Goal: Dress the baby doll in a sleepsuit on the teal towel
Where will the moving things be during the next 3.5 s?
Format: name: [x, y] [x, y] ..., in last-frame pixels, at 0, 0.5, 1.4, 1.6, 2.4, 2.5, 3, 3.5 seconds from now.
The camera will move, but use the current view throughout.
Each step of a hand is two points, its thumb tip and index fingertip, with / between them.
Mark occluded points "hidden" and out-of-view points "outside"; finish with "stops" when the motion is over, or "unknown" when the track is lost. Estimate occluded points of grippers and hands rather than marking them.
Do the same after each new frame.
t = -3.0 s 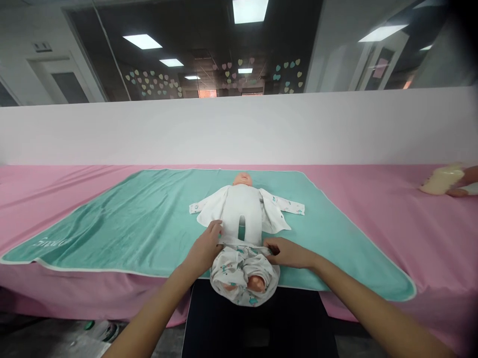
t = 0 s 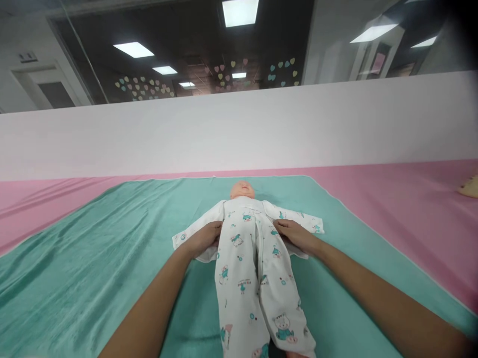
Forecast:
left hand: [229, 234]/[230, 235] [228, 236]/[234, 227] [234, 231]/[235, 227] [235, 232]/[235, 229] [224, 220]/[227, 217] [224, 218]/[228, 216] [223, 210]/[222, 218] [230, 228]/[232, 228]
right hand: [273, 228]/[277, 234] [277, 230]/[268, 221] [271, 224]/[279, 230] [270, 224]/[276, 228] [271, 215]/[269, 218] [268, 215]/[266, 217] [252, 198]/[261, 207] [269, 227]/[266, 225]

